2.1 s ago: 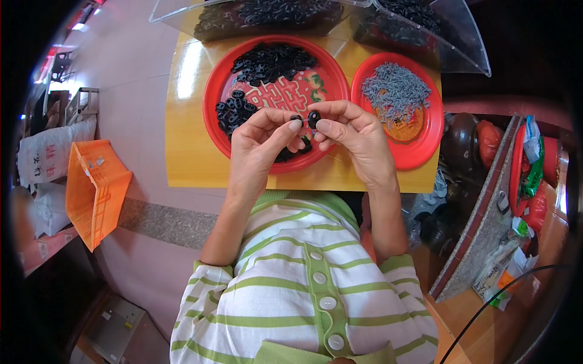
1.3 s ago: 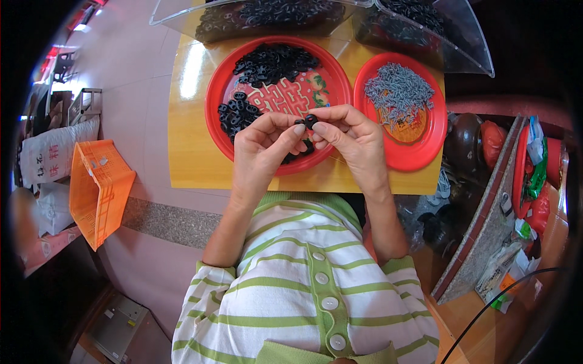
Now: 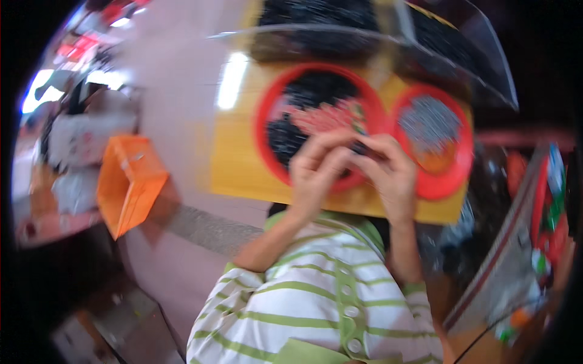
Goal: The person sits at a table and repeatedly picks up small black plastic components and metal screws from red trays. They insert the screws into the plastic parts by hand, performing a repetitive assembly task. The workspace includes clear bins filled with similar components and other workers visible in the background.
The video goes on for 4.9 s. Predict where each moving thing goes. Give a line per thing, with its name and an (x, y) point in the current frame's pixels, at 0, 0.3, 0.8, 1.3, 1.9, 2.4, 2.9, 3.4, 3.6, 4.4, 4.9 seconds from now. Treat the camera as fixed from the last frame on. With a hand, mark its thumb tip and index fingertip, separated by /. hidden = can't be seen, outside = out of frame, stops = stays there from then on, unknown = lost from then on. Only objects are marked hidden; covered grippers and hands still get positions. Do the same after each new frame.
black oval plastic shell: (359, 147) (372, 159) (406, 185) hidden hidden hidden hidden hidden hidden hidden hidden
small gray metal screw: hidden hidden hidden hidden hidden hidden hidden (393, 164) (374, 171) (367, 169) hidden
left hand: (346, 151)/(350, 136) (366, 173)/(369, 153) (399, 199)/(403, 177) (367, 149)/(365, 120) (301, 112)/(297, 106) (322, 124)/(316, 121) (363, 172)/(367, 169) (360, 172)/(365, 166) stops
right hand: (358, 159)/(361, 141) (371, 170)/(376, 151) (400, 196)/(404, 174) (426, 117)/(430, 99) (450, 108)/(457, 91) (418, 164)/(419, 159) (416, 159)/(420, 158) (403, 169)/(400, 163) (383, 173)/(382, 165) (375, 172)/(373, 164) (372, 171)/(371, 163)

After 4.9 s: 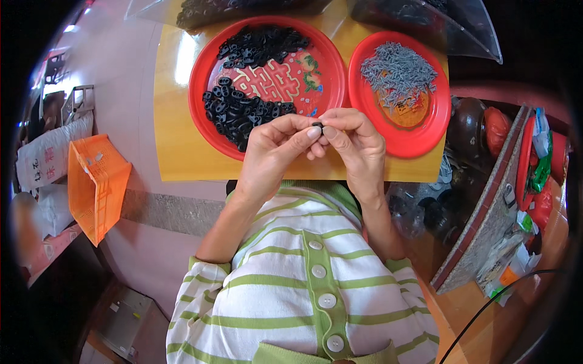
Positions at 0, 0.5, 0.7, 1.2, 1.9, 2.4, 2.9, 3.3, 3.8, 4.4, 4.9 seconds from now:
small black plastic insert: (317, 127) (310, 132) (300, 151) (304, 164) (308, 168) (284, 146) (279, 132) (295, 131) (299, 111) (308, 107) (309, 110)
black oval plastic shell: hidden hidden hidden hidden (285, 107) (302, 107) (313, 113) (336, 110) (342, 111) (334, 109) (330, 112)
left hand: (313, 131)/(322, 128) (306, 134)/(315, 132) (298, 153)/(303, 148) (302, 167)/(308, 165) (307, 172)/(312, 170) (282, 148)/(288, 145) (275, 134)/(285, 127) (291, 133)/(300, 126) (299, 115)/(303, 109) (308, 109)/(311, 105) (310, 116)/(312, 109)
right hand: (331, 130)/(329, 121) (326, 133)/(323, 126) (313, 149)/(313, 147) (311, 117)/(312, 106) (287, 118)/(288, 100) (305, 110)/(304, 94) (319, 121)/(315, 106) (339, 113)/(340, 104) (343, 119)/(339, 102) (344, 112)/(340, 94) (340, 119)/(336, 100)

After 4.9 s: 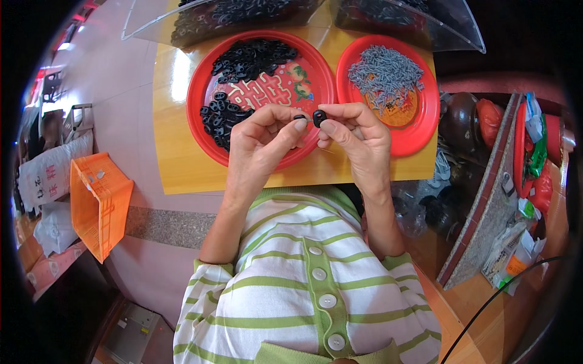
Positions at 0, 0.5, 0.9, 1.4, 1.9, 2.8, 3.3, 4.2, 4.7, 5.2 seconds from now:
black oval plastic shell: (319, 118) (320, 115) (317, 114) (308, 115) (304, 112) (314, 129) (310, 128) hidden hidden hidden
left hand: (301, 123)/(303, 117) (304, 123)/(308, 116) (305, 122)/(308, 114) (301, 123)/(307, 116) (286, 115)/(296, 113) (307, 139)/(306, 120) (302, 137)/(301, 122) (232, 107)/(235, 96) (261, 113)/(263, 102) (211, 122)/(217, 105)
right hand: (329, 124)/(324, 107) (328, 121)/(325, 106) (326, 120)/(323, 106) (319, 120)/(312, 107) (306, 129)/(314, 100) (319, 142)/(320, 124) (312, 138)/(309, 122) (322, 99)/(321, 91) (295, 123)/(299, 116) (314, 118)/(317, 115)

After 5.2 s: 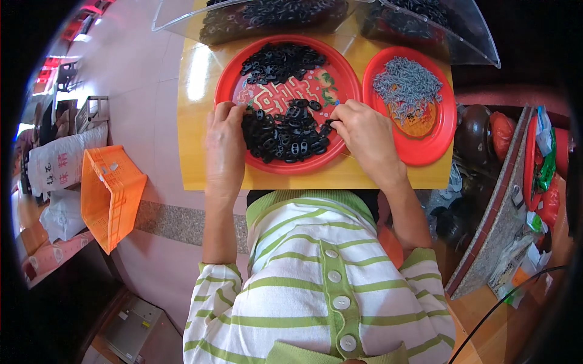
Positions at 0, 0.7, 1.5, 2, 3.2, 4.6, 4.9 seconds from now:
small black plastic insert: hidden hidden (335, 136) (341, 141) (326, 126) (327, 139) (324, 141)
small gray metal screw: hidden hidden hidden (389, 111) (333, 128) hidden hidden
left hand: (238, 121)/(245, 105) (293, 104)/(295, 95) (329, 136)/(327, 131) (338, 148)/(331, 139) (318, 128)/(324, 124) (322, 141)/(327, 138) (320, 141)/(323, 140)
right hand: (340, 124)/(343, 121) (322, 114)/(322, 105) (389, 117)/(397, 119) (394, 116)/(396, 114) (343, 131)/(339, 122) (342, 141)/(340, 135) (339, 143)/(334, 140)

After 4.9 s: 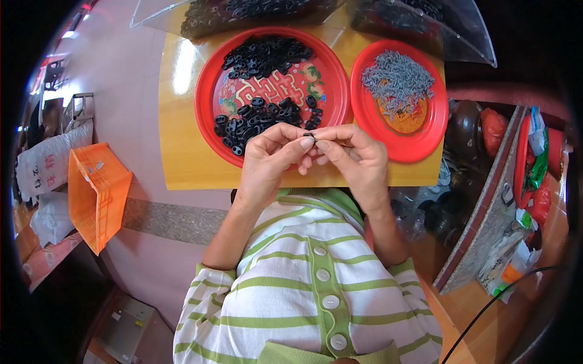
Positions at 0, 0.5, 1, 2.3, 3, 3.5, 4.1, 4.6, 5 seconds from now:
small black plastic insert: (309, 138) (288, 130) (288, 120) (307, 116) (312, 112) hidden hidden hidden hidden
black oval plastic shell: hidden (313, 103) (313, 100) (317, 115) (318, 112) (326, 112) (342, 152) (423, 24) hidden
left hand: (305, 139)/(308, 137) (285, 133)/(287, 130) (287, 123)/(288, 121) (304, 118)/(308, 116) (304, 113)/(313, 116) (301, 109)/(310, 98) (334, 158)/(333, 148) (264, 82)/(264, 74) (251, 105)/(251, 94)
right hand: (325, 141)/(320, 138) (311, 107)/(319, 100) (321, 100)/(318, 92) (331, 117)/(328, 106) (324, 123)/(324, 104) (325, 130)/(330, 104) (339, 164)/(340, 143) (422, 32)/(429, 19) (433, 39)/(440, 23)

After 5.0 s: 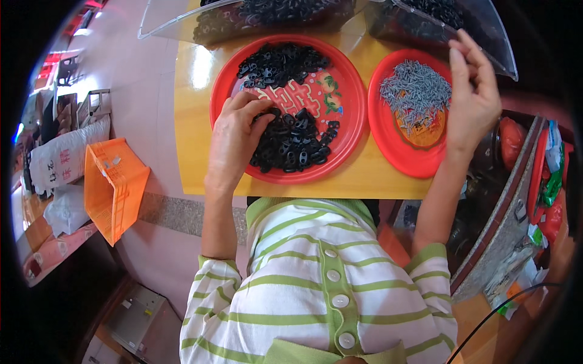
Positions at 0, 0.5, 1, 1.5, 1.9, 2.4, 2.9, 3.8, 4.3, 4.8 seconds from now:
black oval plastic shell: hidden (282, 111) (315, 97) (323, 95) stops
small black plastic insert: hidden hidden hidden hidden (294, 110) (355, 169) (354, 156) (332, 150) (330, 150) (337, 148)
small gray metal screw: hidden hidden hidden hidden hidden hidden (404, 141) (338, 143) (336, 151) hidden
left hand: (268, 114)/(267, 103) (279, 117)/(274, 110) (270, 104)/(270, 93) (274, 115)/(275, 107) (289, 114)/(295, 109) (348, 160)/(354, 161) (348, 157)/(356, 140) (322, 152)/(334, 143) (323, 152)/(333, 144) (331, 148)/(338, 145)
right hand: (456, 53)/(463, 35) (318, 126)/(316, 112) (325, 103)/(327, 98) (342, 109)/(344, 103) (412, 140)/(417, 139) (409, 138)/(413, 138) (410, 147)/(407, 139) (349, 150)/(346, 141) (346, 154)/(343, 146) (352, 154)/(352, 142)

